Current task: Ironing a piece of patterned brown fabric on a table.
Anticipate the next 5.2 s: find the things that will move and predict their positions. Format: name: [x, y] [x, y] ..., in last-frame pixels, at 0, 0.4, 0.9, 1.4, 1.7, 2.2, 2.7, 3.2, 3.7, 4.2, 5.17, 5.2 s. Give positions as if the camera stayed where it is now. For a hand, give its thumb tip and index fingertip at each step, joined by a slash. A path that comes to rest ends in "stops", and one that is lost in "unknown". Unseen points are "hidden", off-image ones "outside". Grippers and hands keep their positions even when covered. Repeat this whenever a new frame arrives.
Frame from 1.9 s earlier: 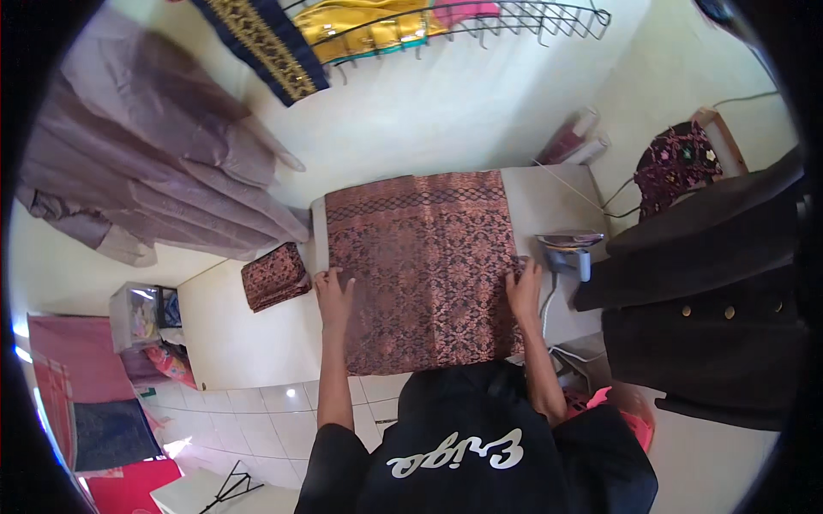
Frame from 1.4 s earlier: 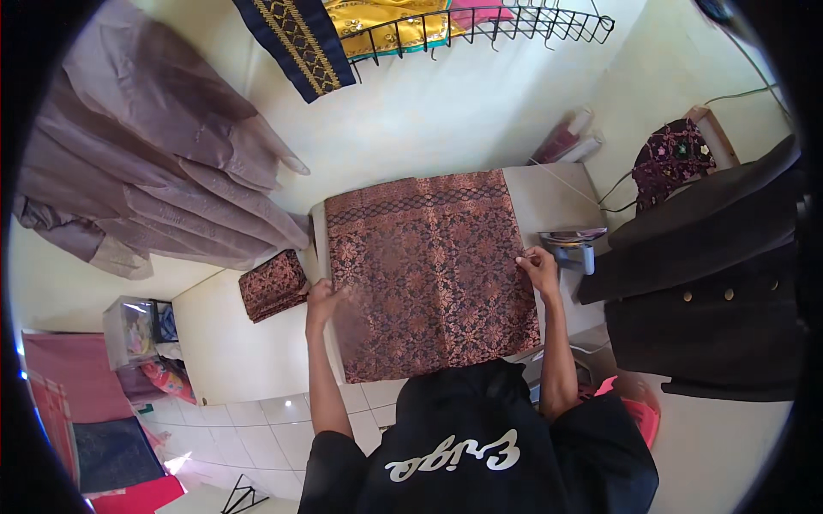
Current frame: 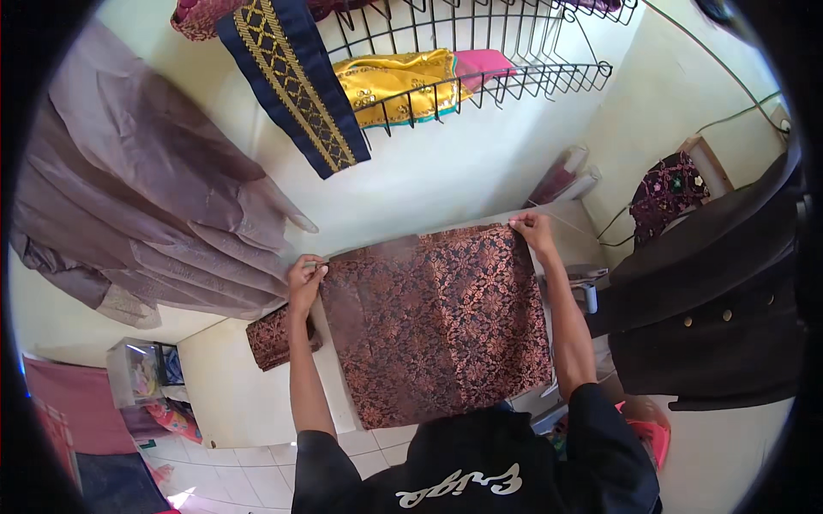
blue and silver clothes iron: [584, 287] [584, 287] [584, 287] [584, 287] [584, 287] [584, 287] [575, 286] [475, 272] [468, 258] [495, 257] [442, 271] [438, 272]
left hand: [328, 269]/[322, 261] [336, 265]/[331, 263] [342, 273]/[327, 278] [340, 289]/[335, 294] [338, 294]/[332, 298] [408, 287]/[400, 267] [434, 289]/[427, 268] [434, 277]/[424, 254] [431, 278]/[417, 255] unknown
right hand: [512, 222]/[512, 220] [500, 226]/[502, 224] [502, 231]/[512, 224] [505, 255]/[512, 257] [503, 259]/[512, 253] [449, 273]/[448, 250] [571, 293]/[579, 295] [482, 245]/[494, 245] [461, 232]/[480, 235] [491, 230]/[508, 233] [439, 240]/[459, 234] [437, 241]/[457, 235]

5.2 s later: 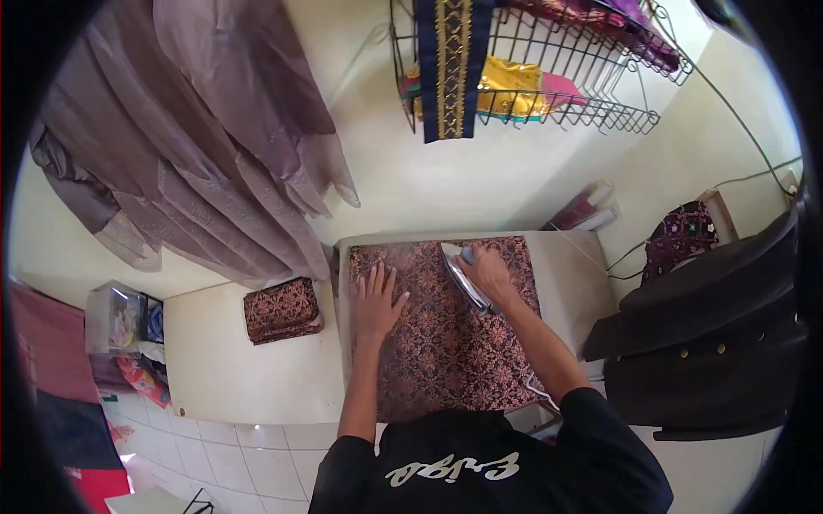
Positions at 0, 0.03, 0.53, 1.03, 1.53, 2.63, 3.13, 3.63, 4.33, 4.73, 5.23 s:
blue and silver clothes iron: [467, 276] [463, 277] [434, 279] [413, 280] [390, 274] [366, 302] [389, 303] [412, 288] [435, 270] [459, 268] [476, 274]
left hand: [411, 295]/[396, 269] [409, 294]/[395, 269] [403, 293]/[391, 269] [389, 290]/[383, 271] [368, 285]/[360, 268] [321, 296]/[318, 282] [355, 281]/[356, 271] [368, 293]/[358, 265] [400, 271]/[400, 246] [425, 294]/[408, 251] [442, 291]/[427, 250]
right hand: [460, 254]/[478, 253] [458, 255]/[476, 254] [423, 259]/[442, 261] [398, 259]/[419, 260] [376, 258]/[397, 258] [347, 293]/[365, 286] [369, 301]/[384, 291] [397, 275]/[416, 272] [409, 250]/[425, 251] [438, 244]/[454, 250] [461, 253]/[479, 260]

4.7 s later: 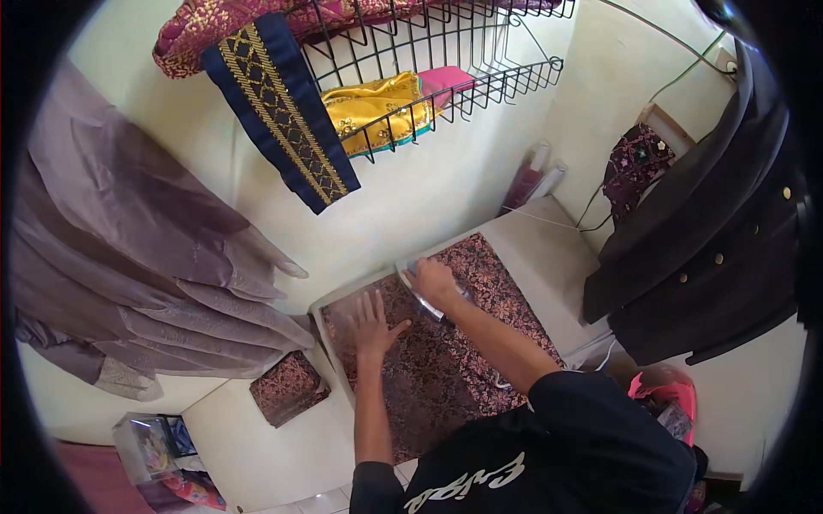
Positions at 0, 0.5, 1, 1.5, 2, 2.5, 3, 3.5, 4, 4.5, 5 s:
blue and silver clothes iron: [427, 292] [446, 292] [461, 273] [481, 268] [483, 281] [478, 282] [454, 290] [403, 310] [383, 324] [362, 330] [368, 296]
left hand: [410, 325]/[377, 291] [424, 316]/[395, 283] [422, 306]/[433, 274] [444, 295]/[437, 276] [454, 297]/[453, 280] [435, 314]/[421, 290] [405, 332]/[382, 304] [381, 348]/[346, 318] [371, 357]/[329, 325] [374, 355]/[317, 327] [376, 342]/[342, 325]
right hand: [401, 275]/[420, 274] [427, 275]/[446, 273] [444, 260]/[464, 256] [469, 248]/[488, 249] [470, 257]/[488, 258] [466, 276]/[479, 264] [440, 295]/[454, 279] [388, 320]/[405, 300] [368, 338]/[378, 316] [352, 351]/[357, 329] [347, 307]/[362, 289]

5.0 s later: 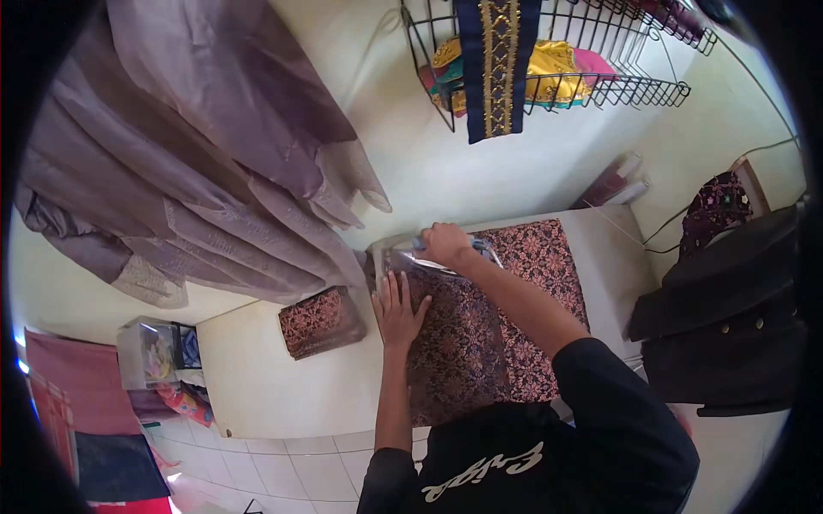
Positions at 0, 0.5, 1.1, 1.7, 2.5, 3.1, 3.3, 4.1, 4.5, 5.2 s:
blue and silver clothes iron: [435, 252] [429, 257] [524, 245] [564, 266] [631, 269] [635, 295] [642, 296] stops
left hand: [429, 300]/[400, 274] [439, 288]/[400, 272] [438, 287]/[410, 264] [435, 283]/[408, 260] [432, 301]/[422, 282] [492, 304]/[491, 289] [433, 308]/[419, 292] [395, 306]/[388, 311] [388, 322]/[382, 326] [387, 329]/[381, 337]
right hand: [411, 257]/[429, 243] [402, 262]/[416, 249] [493, 241]/[511, 233] [544, 257]/[558, 251] [637, 256]/[631, 263] [636, 299]/[634, 299] [628, 309]/[637, 309] [566, 283]/[572, 280] [572, 291]/[574, 291] [567, 294]/[574, 287]

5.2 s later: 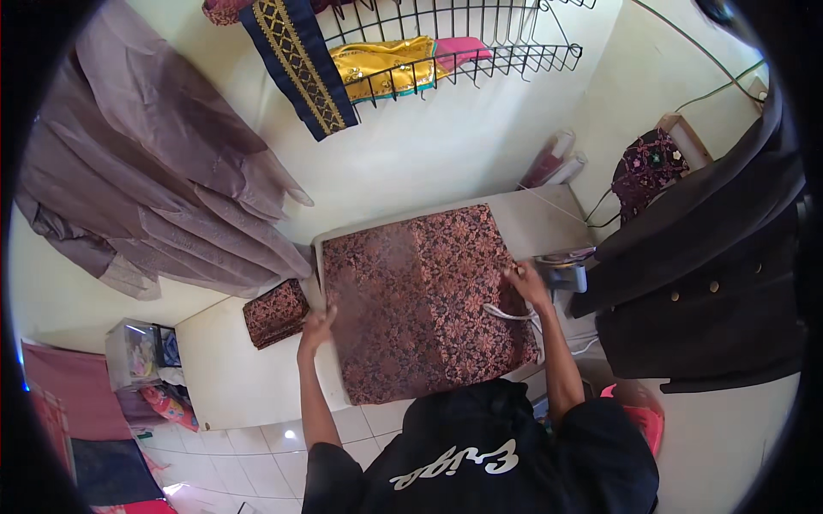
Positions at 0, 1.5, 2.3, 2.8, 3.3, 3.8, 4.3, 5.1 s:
large brown patterned fabric: [428, 305] [425, 306] [428, 306] [429, 307] [425, 308] [425, 321] stops
left hand: [333, 312]/[329, 321] [349, 334]/[327, 315] [334, 320]/[330, 307] [325, 301]/[322, 298] [322, 270]/[319, 270] [330, 253]/[329, 254] [337, 273]/[329, 276] [341, 268]/[327, 262]
right hand: [507, 274]/[517, 268] [514, 289]/[521, 271] [517, 285]/[516, 276] [517, 259]/[520, 256] [506, 225]/[507, 224] [497, 224]/[499, 223] [492, 239]/[510, 239] [481, 241]/[495, 228]

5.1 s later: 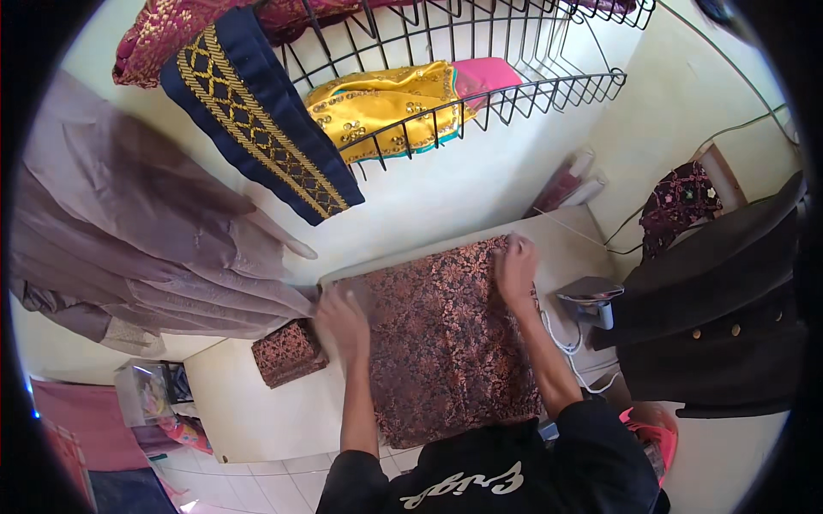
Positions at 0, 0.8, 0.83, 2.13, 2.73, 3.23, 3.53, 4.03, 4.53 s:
blue and silver clothes iron: [590, 302] [590, 302] [590, 302] [499, 262] [508, 263] [495, 270] [489, 251] [476, 255] [466, 274]
left hand: [351, 293]/[334, 285] [456, 284]/[454, 260] [458, 283]/[455, 259] [471, 275]/[464, 247] [469, 272]/[463, 247] [462, 271]/[453, 246] [453, 269]/[440, 246] [435, 267]/[422, 247] [430, 272]/[423, 252]
right hand: [496, 251]/[510, 237] [500, 284]/[519, 269] [520, 294]/[540, 287] [499, 240]/[515, 241] [511, 237]/[529, 239] [490, 252]/[507, 246] [473, 239]/[488, 236] [457, 242]/[471, 238] [453, 251]/[468, 249]

